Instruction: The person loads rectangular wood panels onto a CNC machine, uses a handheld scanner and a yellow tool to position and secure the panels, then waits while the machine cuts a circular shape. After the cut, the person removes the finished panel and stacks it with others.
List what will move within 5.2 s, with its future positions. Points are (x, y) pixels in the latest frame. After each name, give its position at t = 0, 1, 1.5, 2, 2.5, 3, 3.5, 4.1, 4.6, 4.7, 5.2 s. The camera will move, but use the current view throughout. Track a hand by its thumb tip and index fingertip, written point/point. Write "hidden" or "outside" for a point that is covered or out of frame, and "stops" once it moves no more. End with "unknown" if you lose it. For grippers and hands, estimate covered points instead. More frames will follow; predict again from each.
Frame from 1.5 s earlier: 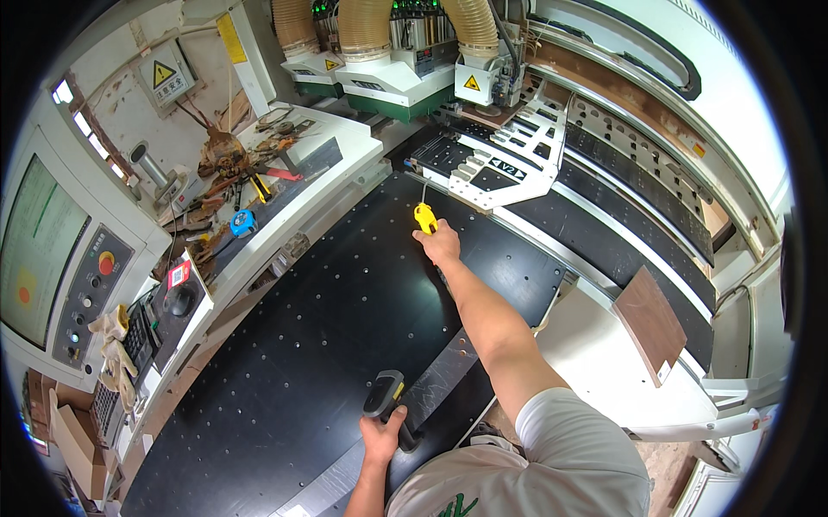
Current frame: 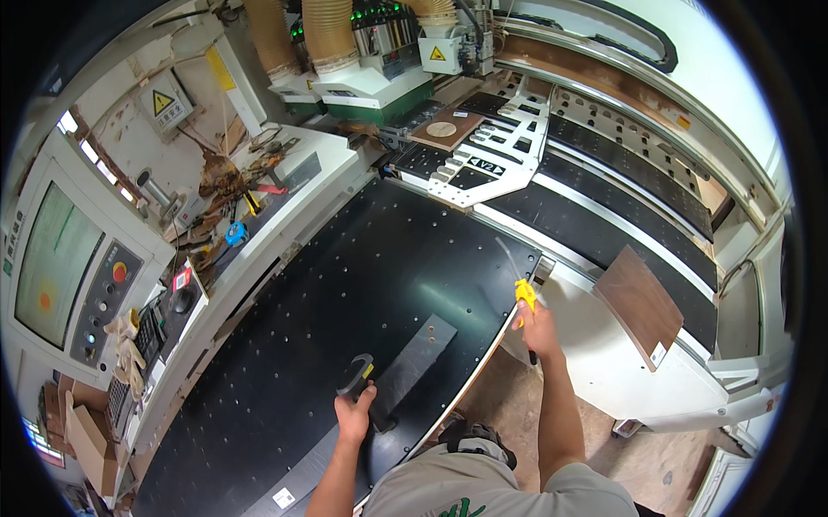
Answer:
black handheld barcode scanner: (358, 381) (369, 389) (304, 376) (273, 397) outside outside outside outside (367, 449) (428, 395) (507, 325)
yellow air blow gun: (525, 296) hidden hidden hidden hidden hidden hidden hidden (485, 373) stops
brown wood panel with round cutout: (446, 127) (446, 127) (322, 262) (290, 356) outside outside outside hidden hidden hidden hidden
left hand: (372, 389)/(369, 379) (381, 400)/(376, 388) (316, 374)/(320, 375) (283, 395)/(289, 400) outside outside outside outside (390, 453)/(387, 448) (445, 415)/(435, 404) (492, 340)/(482, 330)
right hand: (522, 302)/(518, 306) (435, 259)/(435, 238) (341, 318)/(333, 279) (345, 312)/(348, 309) (279, 460)/(273, 452) outside outside outside (494, 340)/(499, 330) (559, 298)/(564, 292) (554, 277)/(550, 281)

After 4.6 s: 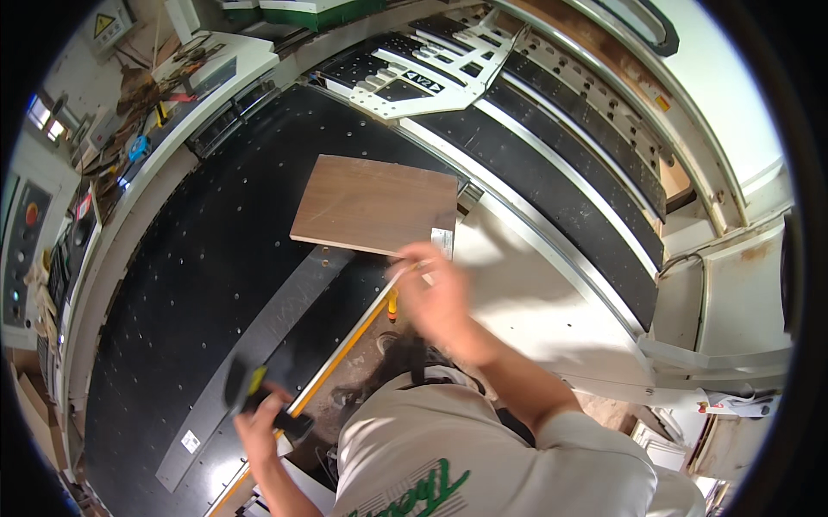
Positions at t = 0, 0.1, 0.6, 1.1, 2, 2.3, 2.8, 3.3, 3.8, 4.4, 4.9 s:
black handheld barcode scanner: (251, 390) (315, 330) (411, 255) (425, 255) (380, 238) (304, 252) (196, 310) (224, 285) (223, 294) stops
brown wood panel with label: (378, 207) (378, 207) (378, 207) (378, 207) (347, 202) (293, 206) (256, 138) (241, 131) (236, 128) (265, 78) (271, 69)
left hand: (274, 397)/(274, 389) (335, 355)/(325, 340) (389, 272)/(379, 258) (399, 265)/(398, 249) (400, 248)/(397, 238) (322, 282)/(326, 243) (204, 306)/(221, 310) (234, 284)/(247, 290) (232, 294)/(248, 299) stops
right hand: (395, 272)/(403, 260) (482, 233)/(489, 227) (480, 209)/(476, 213) (467, 174)/(465, 180) (438, 192)/(438, 179) (395, 202)/(381, 196) (282, 150)/(291, 140) (285, 165)/(298, 155) (260, 209)/(264, 179) (286, 139)/(294, 123) (293, 134)/(300, 118)

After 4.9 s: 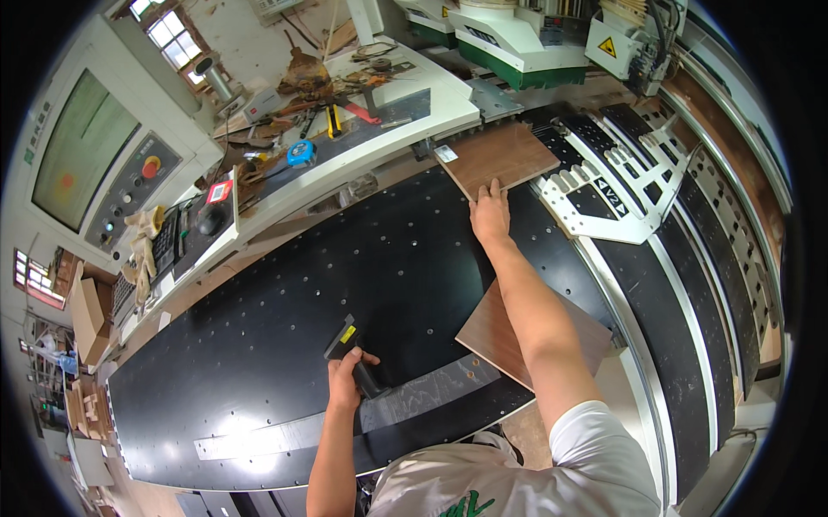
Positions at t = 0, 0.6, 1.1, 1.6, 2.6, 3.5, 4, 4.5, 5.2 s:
black handheld barcode scanner: (345, 344) (345, 339) (348, 336) (344, 346) (312, 402) (302, 407) (266, 397) (249, 396) (270, 353)
brown wood panel with label: (497, 159) (597, 135) stops
brown wood panel with label: (530, 336) (530, 336) (529, 354) (505, 400) (397, 363) (371, 348) (323, 356) (270, 335) (248, 367)
left hand: (357, 349)/(370, 359) (357, 344)/(368, 355) (358, 338)/(369, 351) (352, 352)/(365, 360) (324, 409)/(335, 412) (334, 409)/(329, 404) (286, 402)/(290, 407) (263, 398)/(275, 400) (279, 353)/(285, 353)
right hand: (472, 202)/(484, 187) (512, 232)/(514, 219) (577, 339)/(600, 330) (554, 405)/(550, 397) (457, 379)/(462, 355) (418, 387)/(426, 363) (382, 340)/(388, 327) (301, 284)/(302, 263) (584, 364)/(589, 358)

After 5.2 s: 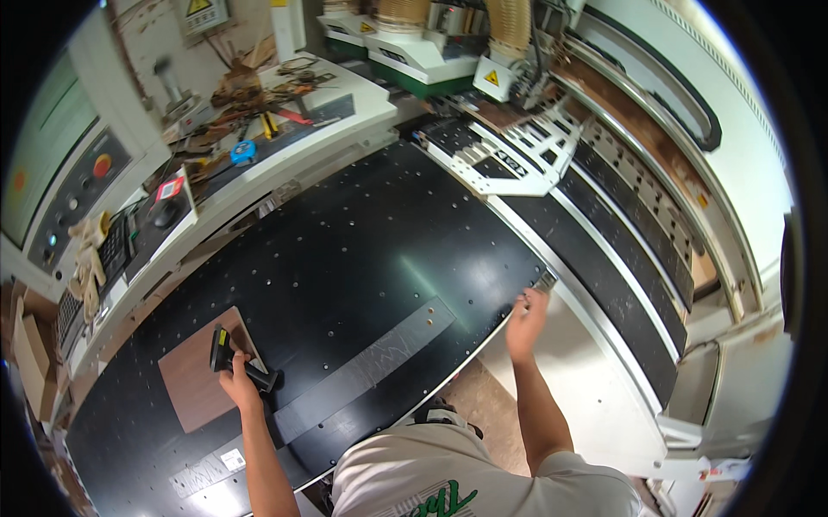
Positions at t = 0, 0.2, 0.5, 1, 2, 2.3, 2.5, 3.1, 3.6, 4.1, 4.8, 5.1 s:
yellow air blow gun: hidden (452, 376) (447, 379) (540, 322) (514, 301) (470, 363) (429, 410) (394, 420) (400, 421) (452, 363) (585, 356) (513, 286)
right hand: (522, 298)/(525, 292) (480, 359)/(488, 348) (448, 367)/(447, 369) (529, 333)/(526, 320) (501, 316)/(514, 308) (479, 381)/(474, 369) (440, 426)/(434, 422) (417, 417)/(411, 420) (421, 416)/(414, 421) (470, 360)/(456, 368) (581, 346)/(566, 351) (503, 293)/(501, 304)

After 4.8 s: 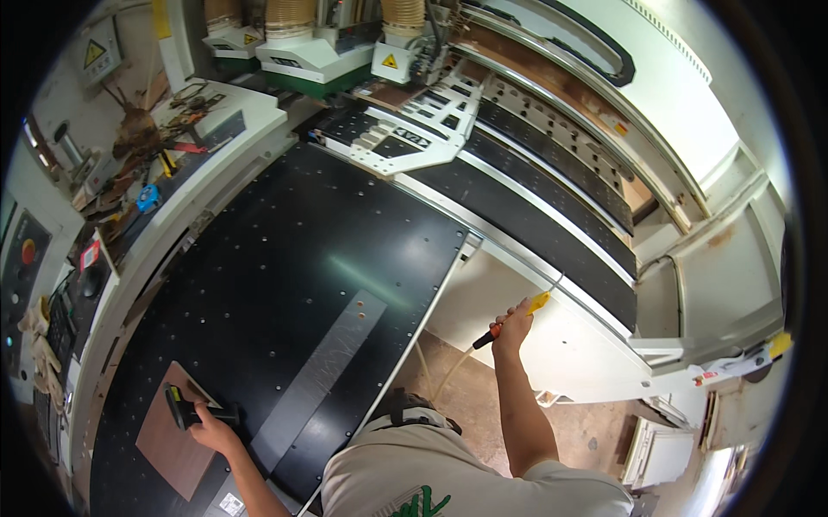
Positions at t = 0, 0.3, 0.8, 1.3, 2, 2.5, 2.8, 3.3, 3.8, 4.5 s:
yellow air blow gun: (534, 305) (440, 257) (391, 227) (358, 204) (353, 198) (352, 200) (352, 199) (351, 202) (323, 200) (313, 198)
right hand: (527, 296)/(514, 305) (432, 267)/(433, 278) (384, 238)/(404, 240) (350, 219)/(369, 219) (344, 213)/(362, 215) (343, 214)/(362, 216) (343, 215)/(363, 215) (343, 218)/(363, 215) (315, 216)/(337, 213) (304, 215)/(326, 211)

